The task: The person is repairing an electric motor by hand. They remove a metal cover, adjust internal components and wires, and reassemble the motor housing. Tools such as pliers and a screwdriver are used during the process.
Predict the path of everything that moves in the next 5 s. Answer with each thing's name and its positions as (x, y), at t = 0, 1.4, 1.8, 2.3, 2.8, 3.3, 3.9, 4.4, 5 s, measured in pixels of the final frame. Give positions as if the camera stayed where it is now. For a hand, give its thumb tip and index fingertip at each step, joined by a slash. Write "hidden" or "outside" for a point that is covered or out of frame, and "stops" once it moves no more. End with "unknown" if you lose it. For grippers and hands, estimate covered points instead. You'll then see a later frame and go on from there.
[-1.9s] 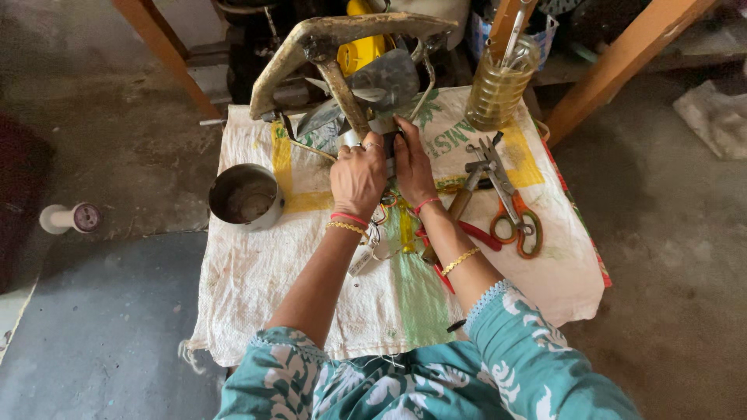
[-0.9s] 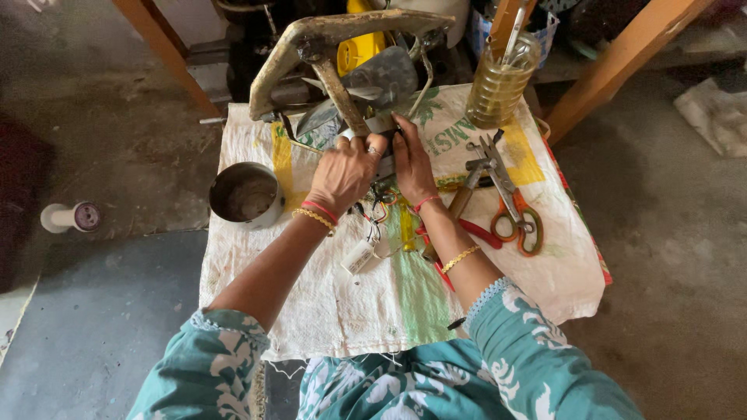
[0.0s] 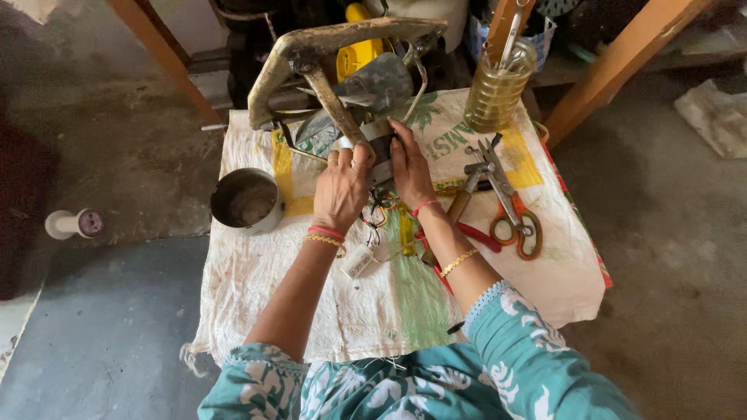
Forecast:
left hand: (362, 172)/(362, 154) (355, 169)/(369, 151) (362, 171)/(363, 157) (360, 159)/(356, 154) (367, 162)/(354, 153) (374, 151)/(352, 164) (370, 155)/(353, 159) (363, 158)/(360, 147) (359, 167)/(359, 158)

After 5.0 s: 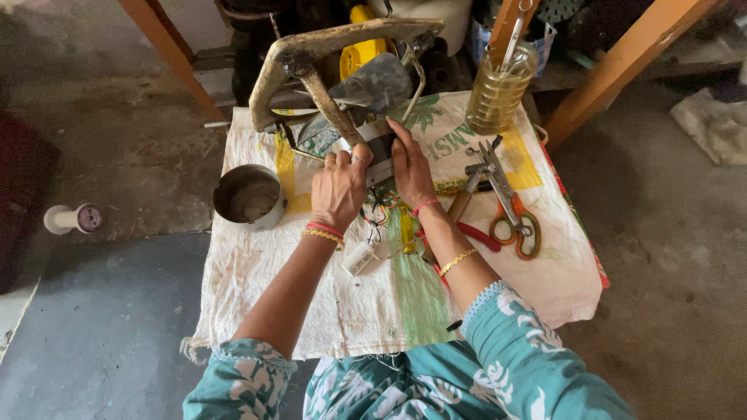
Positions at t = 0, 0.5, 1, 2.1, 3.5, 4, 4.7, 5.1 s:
left hand: (360, 166)/(360, 157) (372, 160)/(349, 152) (368, 154)/(353, 160) (258, 191)/(246, 171) (317, 123)/(295, 122) (336, 119)/(322, 96) (352, 162)/(332, 126) (350, 159)/(347, 153)
right hand: (398, 143)/(391, 121) (398, 142)/(391, 121) (396, 143)/(389, 121) (398, 140)/(393, 119) (376, 169)/(384, 149) (397, 157)/(392, 144) (402, 133)/(397, 145) (403, 132)/(397, 141)

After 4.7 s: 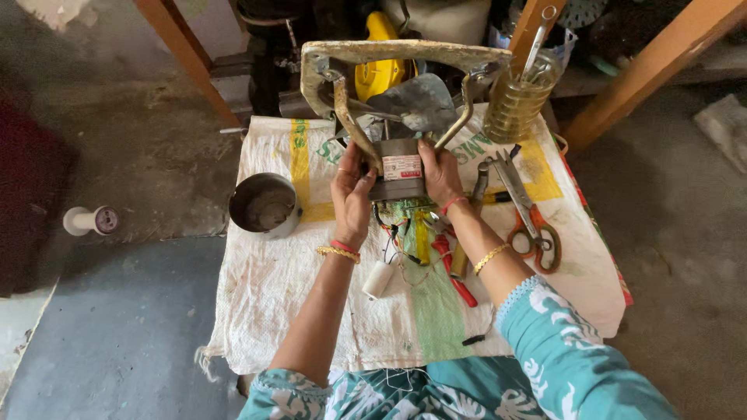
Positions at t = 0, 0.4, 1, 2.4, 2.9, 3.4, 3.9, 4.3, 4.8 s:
left hand: (373, 172)/(353, 136) (371, 170)/(369, 163) (361, 173)/(361, 160) (371, 163)/(364, 164) (363, 174)/(360, 156) (368, 162)/(363, 163) (375, 177)/(363, 165) (365, 170)/(359, 163) (363, 175)/(358, 160)

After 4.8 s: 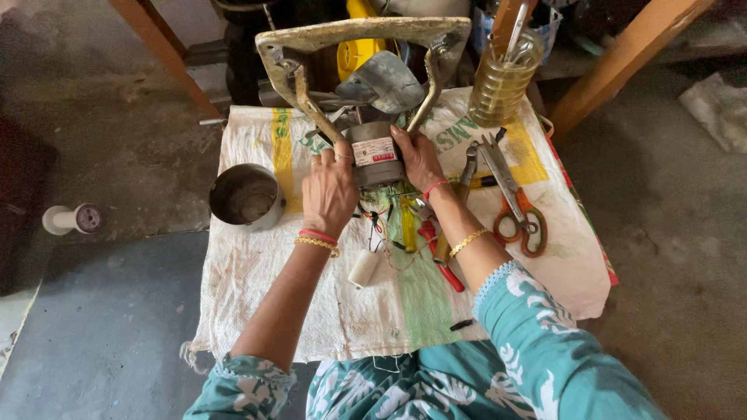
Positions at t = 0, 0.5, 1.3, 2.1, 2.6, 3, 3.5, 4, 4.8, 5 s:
left hand: (342, 164)/(337, 149) (346, 145)/(341, 160) (342, 157)/(337, 156) (342, 161)/(338, 157) (347, 163)/(334, 152) (342, 161)/(337, 154) (344, 164)/(337, 156) (344, 144)/(339, 164) (347, 144)/(338, 164) (345, 161)/(334, 152)

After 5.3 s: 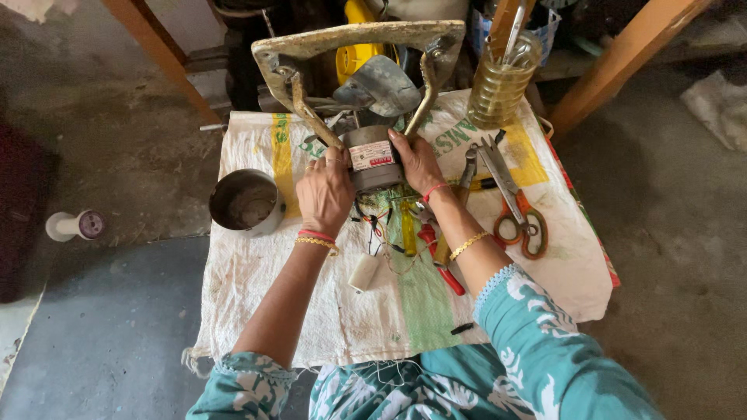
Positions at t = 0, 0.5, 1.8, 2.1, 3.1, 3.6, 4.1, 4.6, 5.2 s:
left hand: (339, 167)/(334, 159) (345, 167)/(337, 162) (337, 167)/(334, 155) (338, 172)/(339, 159) (306, 106)/(297, 109) (354, 133)/(330, 134) (377, 128)/(362, 120) (382, 194)/(352, 146) (378, 199)/(352, 149)
right hand: (393, 132)/(392, 140) (395, 133)/(394, 139) (394, 133)/(393, 139) (393, 133)/(393, 142) (390, 133)/(397, 139) (409, 131)/(400, 130) (417, 123)/(416, 139) (419, 122)/(414, 147) (360, 173)/(393, 169)

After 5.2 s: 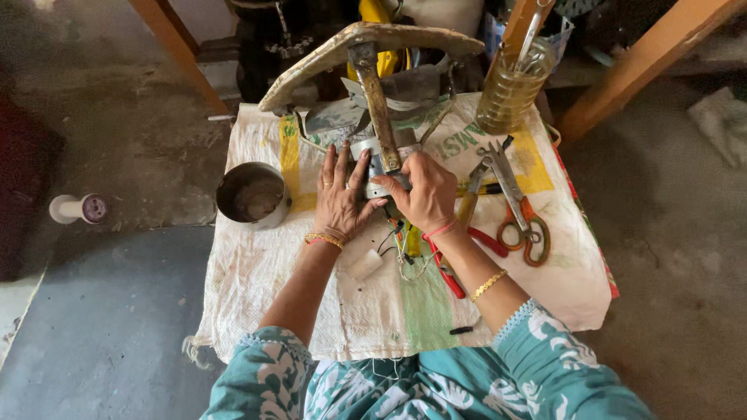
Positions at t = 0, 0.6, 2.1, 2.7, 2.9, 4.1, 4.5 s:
left hand: (390, 202)/(367, 151) (389, 199)/(368, 150) (387, 196)/(365, 148) (384, 195)/(365, 149) (374, 182)/(376, 150) (390, 199)/(369, 150) (389, 198)/(348, 148)
right hand: (376, 176)/(407, 174) (382, 155)/(398, 162) (384, 166)/(392, 163) (387, 169)/(394, 164) (330, 202)/(335, 197) (432, 162)/(424, 137) (439, 160)/(429, 135)

